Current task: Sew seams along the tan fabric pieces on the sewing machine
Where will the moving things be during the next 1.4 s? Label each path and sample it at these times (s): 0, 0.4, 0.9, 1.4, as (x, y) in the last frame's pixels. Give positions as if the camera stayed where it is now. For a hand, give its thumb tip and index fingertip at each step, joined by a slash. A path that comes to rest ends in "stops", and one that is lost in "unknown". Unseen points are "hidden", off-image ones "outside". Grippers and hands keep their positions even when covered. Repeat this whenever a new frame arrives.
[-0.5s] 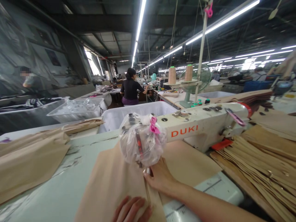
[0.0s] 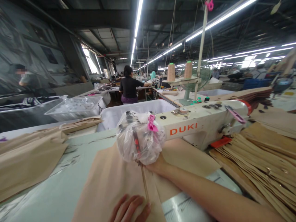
tan fabric panel with zipper seam: (137, 177) (136, 173) (137, 169) (138, 167)

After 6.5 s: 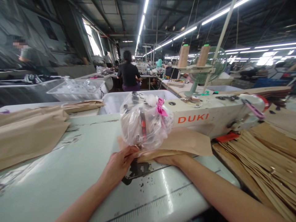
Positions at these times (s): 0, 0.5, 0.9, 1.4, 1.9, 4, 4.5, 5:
tan fabric panel with zipper seam: (166, 148) (166, 149) (166, 148) (161, 151) (157, 148) (158, 148) (161, 146) (163, 143)
left hand: (137, 152)/(138, 153) (137, 153)/(139, 155) (137, 154)/(139, 155) (135, 178)/(142, 162) (138, 176)/(141, 154) (139, 178)/(143, 156) (137, 176)/(143, 155) (140, 175)/(146, 153)

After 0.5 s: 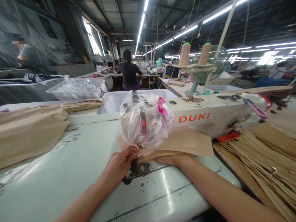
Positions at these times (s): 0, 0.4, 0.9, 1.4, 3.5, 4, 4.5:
tan fabric panel with zipper seam: (166, 149) (167, 148) (162, 150) (158, 147) (158, 148) (161, 145) (164, 142)
left hand: (137, 153)/(139, 154) (137, 154)/(140, 154) (135, 178)/(143, 161) (138, 176)/(141, 154) (139, 178)/(143, 155) (137, 176)/(144, 155) (140, 174)/(146, 152)

